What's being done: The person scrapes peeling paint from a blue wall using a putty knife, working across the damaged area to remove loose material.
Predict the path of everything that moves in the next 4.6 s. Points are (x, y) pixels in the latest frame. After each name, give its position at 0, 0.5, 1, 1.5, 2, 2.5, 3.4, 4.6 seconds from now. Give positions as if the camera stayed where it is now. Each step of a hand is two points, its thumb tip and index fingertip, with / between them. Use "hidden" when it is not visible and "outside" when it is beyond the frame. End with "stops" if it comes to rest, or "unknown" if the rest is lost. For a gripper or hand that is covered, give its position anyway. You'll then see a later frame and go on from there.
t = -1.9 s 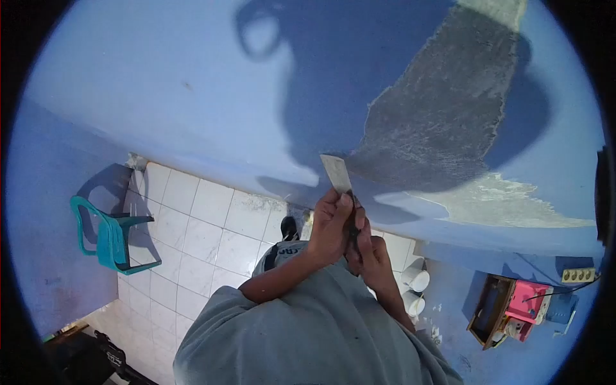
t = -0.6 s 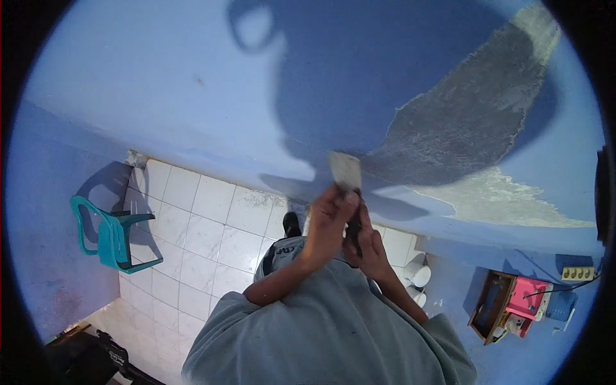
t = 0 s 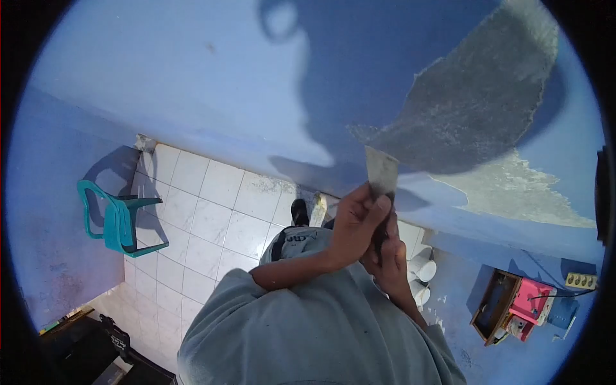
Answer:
metal putty knife with black handle: (382, 199) (371, 185) (364, 178) (367, 175) (376, 166) (389, 186) (400, 202) (390, 206)
left hand: (384, 197)/(388, 202) (370, 180)/(378, 195) (362, 170)/(371, 187) (371, 170)/(376, 179) (379, 158)/(382, 174) (387, 175)/(395, 180) (404, 192)/(406, 202) (396, 202)/(398, 212)
right hand: (389, 236)/(376, 264) (380, 226)/(371, 256) (377, 221)/(362, 248) (378, 217)/(358, 240) (387, 209)/(365, 227) (395, 228)/(369, 204) (404, 230)/(389, 256) (393, 243)/(374, 262)

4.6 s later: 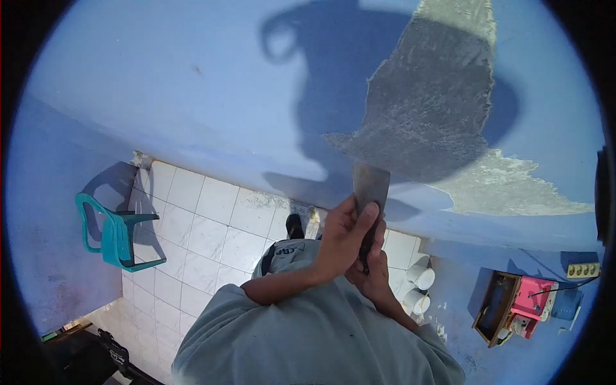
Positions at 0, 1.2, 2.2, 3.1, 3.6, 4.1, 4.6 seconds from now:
metal putty knife with black handle: (370, 209) (374, 183) (391, 213) (388, 199) (295, 123) (391, 191) (391, 186)
left hand: (373, 203)/(377, 213) (371, 176)/(382, 192) (394, 206)/(398, 218) (387, 189)/(396, 202) (283, 113)/(314, 132) (390, 183)/(399, 199) (392, 178)/(400, 194)
right hand: (376, 245)/(359, 266) (387, 231)/(372, 257) (397, 248)/(381, 272) (396, 243)/(380, 258) (337, 196)/(327, 226) (395, 241)/(379, 260) (398, 237)/(381, 265)

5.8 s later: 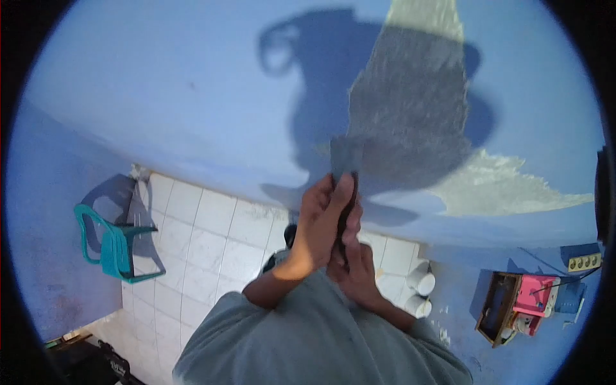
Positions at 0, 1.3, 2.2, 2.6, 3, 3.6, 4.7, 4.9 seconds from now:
metal putty knife with black handle: (346, 188) (339, 187) (345, 185) (358, 215) (345, 193) (341, 187) (368, 213) (325, 161)
left hand: (344, 173)/(356, 194) (340, 176)/(347, 195) (344, 176)/(353, 192) (356, 204)/(360, 214) (342, 183)/(350, 198) (338, 175)/(348, 188) (366, 198)/(369, 208) (317, 148)/(332, 168)
right hand: (356, 235)/(344, 261) (353, 229)/(339, 256) (360, 232)/(340, 255) (364, 249)/(349, 264) (357, 238)/(340, 258) (356, 228)/(342, 251) (372, 242)/(354, 252) (342, 213)/(331, 236)

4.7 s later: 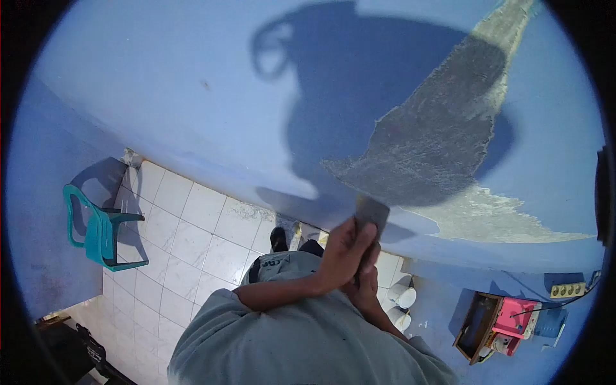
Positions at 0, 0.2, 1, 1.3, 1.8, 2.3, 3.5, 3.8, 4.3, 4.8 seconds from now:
metal putty knife with black handle: (368, 233) (333, 180) (361, 205) (360, 209) (352, 208) (359, 214) (355, 228) (340, 204) (344, 222) (342, 227)
left hand: (369, 220)/(370, 230) (330, 169)/(342, 190) (365, 200)/(369, 215) (361, 201)/(368, 218) (353, 195)/(360, 213) (361, 205)/(365, 218) (355, 219)/(359, 233) (345, 194)/(349, 206) (350, 214)/(352, 226) (346, 222)/(348, 231)
right hand: (367, 261)/(348, 268) (343, 232)/(329, 253) (363, 259)/(345, 277) (364, 258)/(342, 272) (357, 254)/(336, 272) (357, 258)/(343, 269) (358, 262)/(342, 280) (350, 243)/(329, 262) (347, 254)/(329, 265) (351, 257)/(331, 276)

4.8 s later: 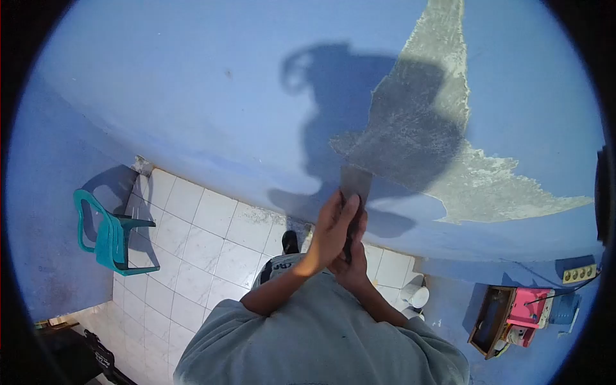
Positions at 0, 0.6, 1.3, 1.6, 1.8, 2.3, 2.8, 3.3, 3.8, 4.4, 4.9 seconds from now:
metal putty knife with black handle: (352, 205) (347, 185) (347, 180) (361, 209) (354, 179) (362, 204) (348, 179) (339, 147) (348, 196) (310, 138) (364, 201)
left hand: (355, 196)/(358, 205) (349, 176)/(355, 188) (351, 170)/(356, 183) (364, 197)/(368, 209) (359, 173)/(362, 187) (362, 195)/(367, 206) (347, 167)/(356, 184) (332, 128)/(347, 152) (346, 186)/(354, 195) (298, 119)/(320, 141) (359, 189)/(372, 203)
right hand: (362, 237)/(343, 257) (359, 229)/(340, 245) (361, 227)/(340, 246) (367, 244)/(345, 254) (365, 230)/(341, 243) (368, 240)/(351, 259) (361, 221)/(346, 243) (351, 195)/(341, 220) (359, 229)/(350, 253) (330, 189)/(322, 217) (378, 241)/(369, 263)

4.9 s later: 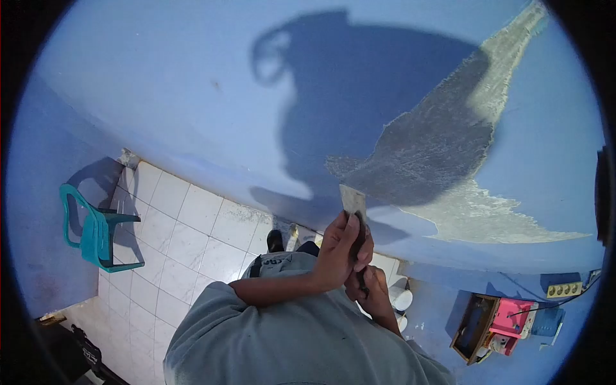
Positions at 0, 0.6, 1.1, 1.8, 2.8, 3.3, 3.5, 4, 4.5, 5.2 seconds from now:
metal putty knife with black handle: (358, 226) (334, 203) (342, 205) (346, 214) (335, 202) (352, 228) (335, 201) (331, 192) (324, 219) (328, 215)
left hand: (354, 217)/(366, 231) (326, 191)/(339, 206) (336, 198)/(349, 213) (343, 203)/(352, 221) (333, 187)/(341, 205) (350, 205)/(356, 221) unknown
right hand: (369, 266)/(359, 287) (344, 247)/(333, 266) (357, 255)/(345, 278) (357, 259)/(346, 279) (341, 248)/(332, 268) (336, 273)/(333, 260) (340, 252)/(326, 266) (342, 237)/(330, 256) (336, 244)/(327, 265) (334, 244)/(326, 263)

